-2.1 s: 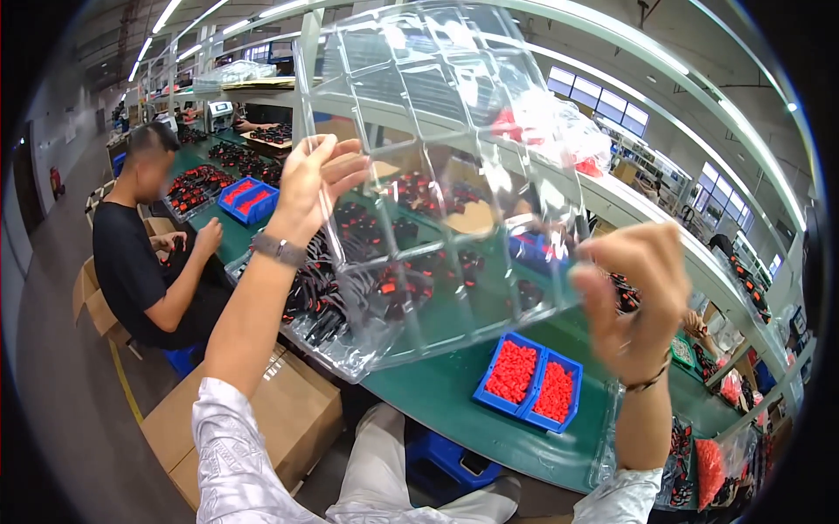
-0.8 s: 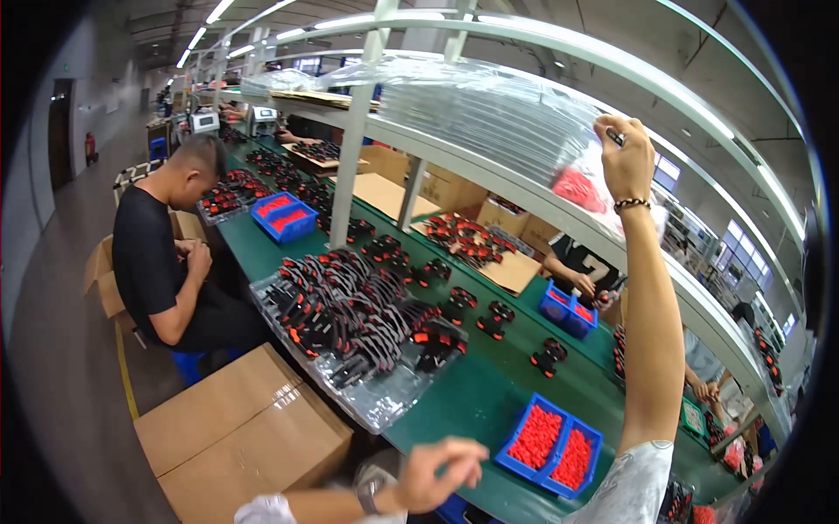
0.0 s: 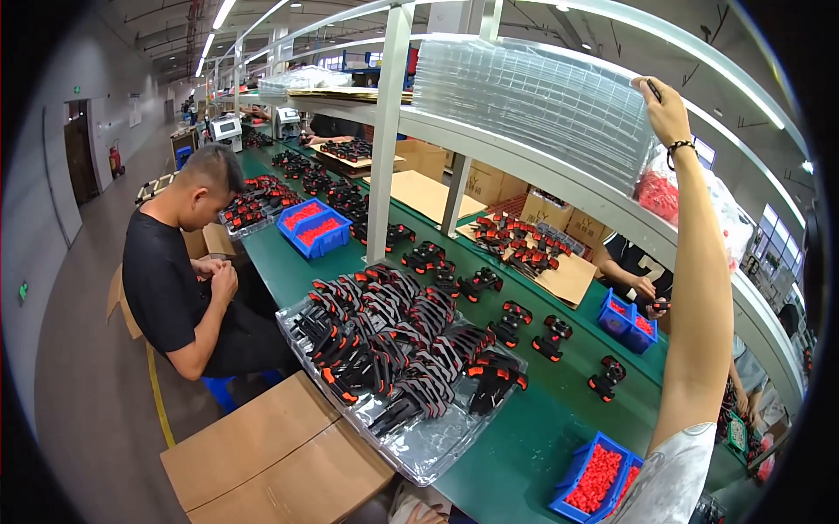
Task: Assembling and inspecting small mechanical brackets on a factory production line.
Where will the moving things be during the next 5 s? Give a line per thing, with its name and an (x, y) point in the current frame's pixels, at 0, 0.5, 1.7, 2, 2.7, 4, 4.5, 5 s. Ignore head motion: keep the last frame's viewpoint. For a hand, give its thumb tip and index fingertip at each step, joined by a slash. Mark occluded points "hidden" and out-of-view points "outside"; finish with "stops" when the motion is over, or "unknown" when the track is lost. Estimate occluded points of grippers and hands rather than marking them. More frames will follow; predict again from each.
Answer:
slim metal hand tool: (654, 90) (656, 91) (558, 522) (555, 521) (550, 521) outside outside hidden
left hand: outside/(448, 519) outside/(452, 520) outside unknown
right hand: (639, 82)/(633, 81) (650, 80)/(652, 79) outside/(565, 522) outside/(565, 521) outside/(562, 522) (672, 468)/(672, 466) (670, 451)/(667, 452) (633, 436)/(627, 438)

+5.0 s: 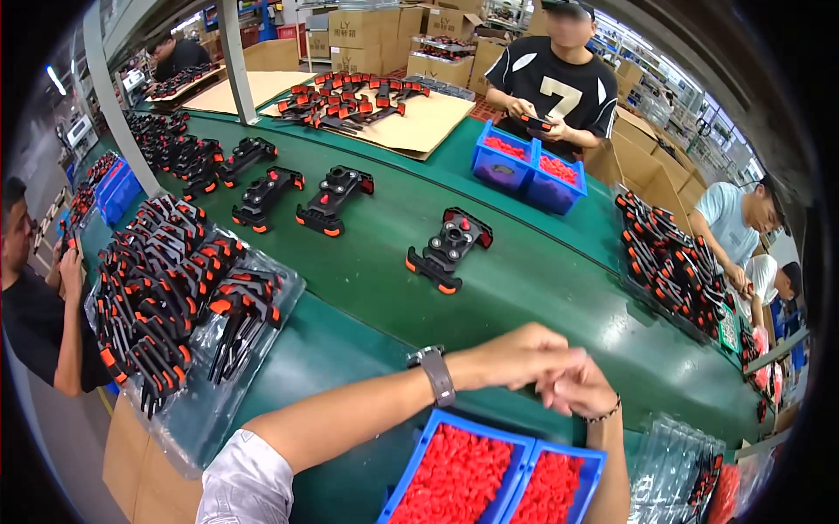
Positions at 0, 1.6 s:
left hand: (572, 346)/(547, 374) (567, 398)/(524, 410)
right hand: (560, 378)/(549, 381) (525, 432)/(513, 427)

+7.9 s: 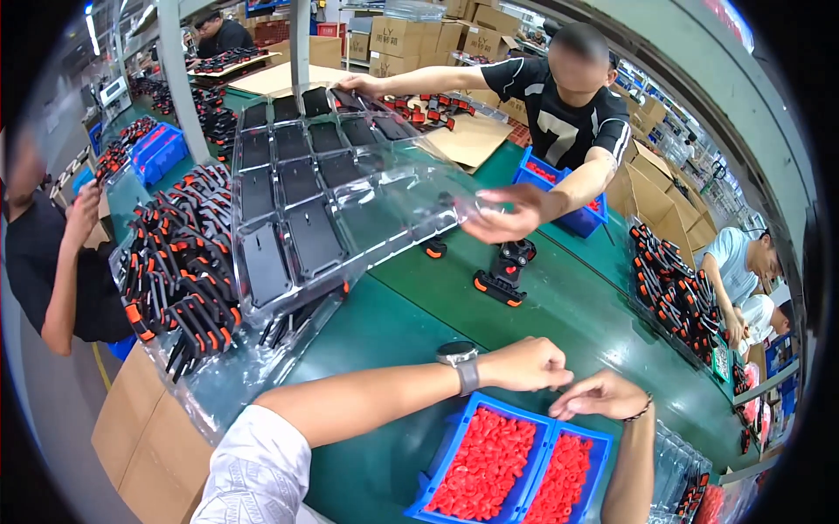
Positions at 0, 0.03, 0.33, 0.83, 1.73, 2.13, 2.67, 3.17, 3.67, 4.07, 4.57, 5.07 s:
left hand: (569, 377)/(544, 388) (564, 375)/(541, 387) (514, 353)/(501, 365) (395, 469)/(408, 431) (429, 498)/(433, 451) (505, 384)/(512, 357) (512, 368)/(519, 384) (509, 368)/(511, 390) (508, 367)/(509, 391) (508, 364)/(509, 390) (503, 364)/(505, 389) (417, 382)/(433, 374)
right hand: (564, 408)/(549, 406) (573, 409)/(558, 408) (537, 411)/(526, 398) (496, 393)/(493, 373) (615, 430)/(591, 413) (609, 431)/(586, 417) (606, 432)/(581, 427) (606, 432)/(582, 427) unknown

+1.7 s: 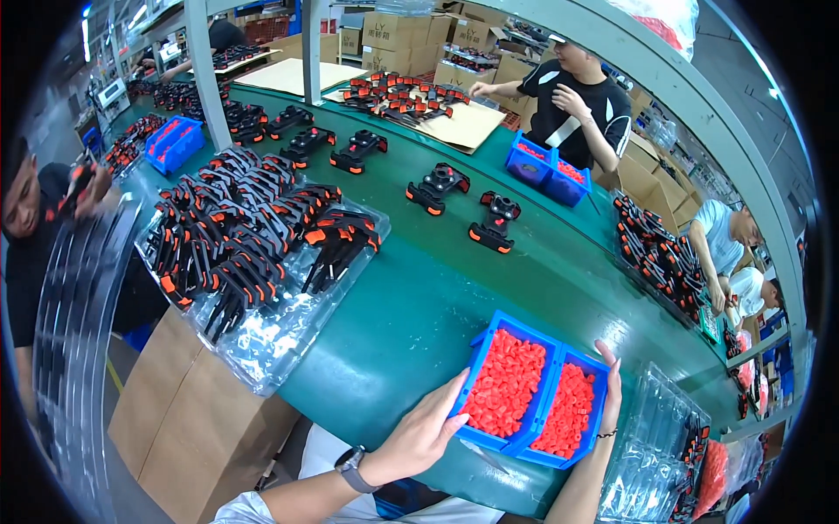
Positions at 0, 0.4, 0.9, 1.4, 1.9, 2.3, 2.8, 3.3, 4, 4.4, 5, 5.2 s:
slim metal hand tool: (488, 457) (488, 457) (488, 457) (488, 457) (488, 457) (488, 457) (488, 457) (488, 457) (469, 460) hidden hidden hidden
clear tray full of black plates: hidden hidden hidden hidden (506, 95) (506, 95) (506, 95) (506, 95) (506, 95) (506, 95) (447, 170) (455, 185)
left hand: (463, 421)/(463, 376) (518, 311)/(521, 294) (521, 303)/(528, 321) (519, 303)/(522, 327) (518, 302)/(520, 327) (518, 300)/(520, 327) (514, 301)/(516, 327) (446, 316)/(456, 314) (474, 390)/(470, 351) (421, 316)/(419, 281) (356, 126)/(357, 138) (359, 132)/(361, 133)
right hand: (614, 362)/(591, 349) (609, 364)/(588, 355) (607, 365)/(584, 363) (607, 367)/(586, 365) unknown

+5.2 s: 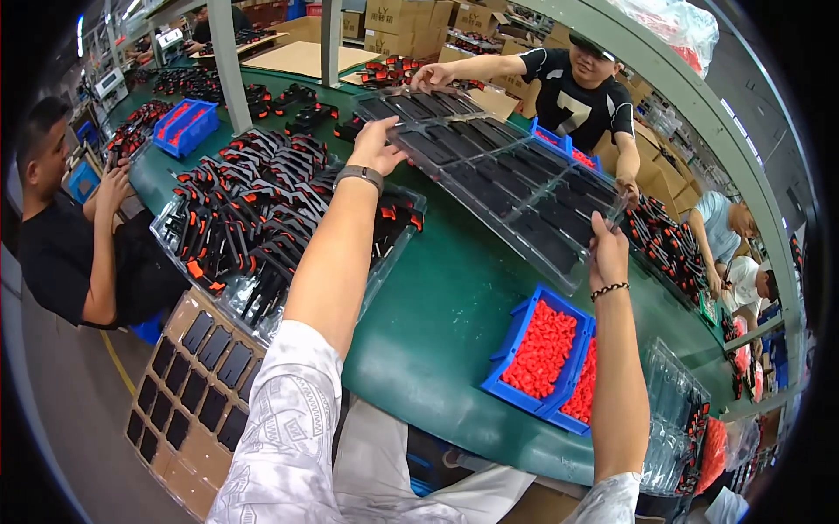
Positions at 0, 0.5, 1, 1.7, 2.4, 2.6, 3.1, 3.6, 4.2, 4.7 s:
slim metal hand tool: hidden hidden hidden hidden hidden hidden (249, 328) (258, 338) (268, 351) (280, 409)
clear tray full of black plates: (496, 173) (520, 221) (251, 443) (171, 467) (191, 450) (181, 439) (184, 411) (190, 414) stops
left hand: (393, 118)/(392, 118) (370, 134)/(352, 120) (112, 336)/(97, 301) (167, 514)/(157, 511) (152, 503)/(161, 500) (158, 511)/(161, 505) (178, 515)/(178, 513) (161, 493)/(153, 487) (179, 505)/(171, 499) (151, 489)/(140, 479)
right hand: (599, 212)/(594, 219) (619, 263)/(621, 255) (509, 384)/(520, 329) (259, 432)/(257, 405) (276, 408)/(277, 383) (261, 374)/(262, 352) (243, 335)/(251, 318) (266, 408)/(265, 384) (277, 358)/(276, 346) (283, 410)/(281, 396)

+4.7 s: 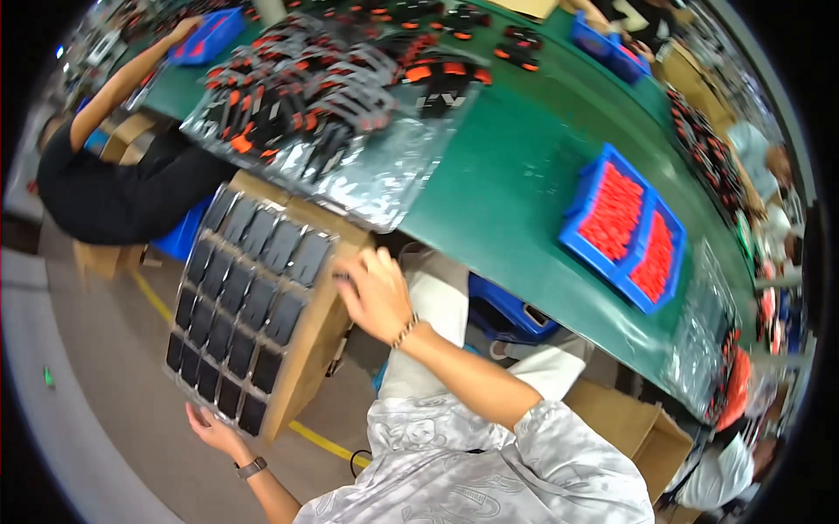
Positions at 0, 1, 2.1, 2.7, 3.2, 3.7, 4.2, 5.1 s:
slim metal hand tool: (345, 278) hidden hidden (637, 262) (600, 332) (617, 237) hidden hidden
clear tray full of black plates: (243, 308) (260, 303) stops
black bracket base: hidden hidden (646, 453) (548, 347) (568, 326) (549, 310) (529, 314) (421, 303)
small red plastic gear: hidden hidden hidden hidden hidden hidden (574, 259) (422, 306)
left hand: (205, 409)/(193, 402) (520, 319)/(523, 302) (603, 428)/(606, 422) (555, 320)/(567, 319) (574, 316)/(580, 307) (561, 308)/(560, 290) (541, 318)/(548, 285) (410, 279)/(434, 273)
right hand: (348, 279)/(345, 263) (557, 465)/(552, 469) (634, 458)/(644, 457) (639, 268)/(640, 261) (577, 341)/(582, 332) (608, 245)/(612, 236) (590, 261)/(589, 249) (451, 60)/(447, 48)

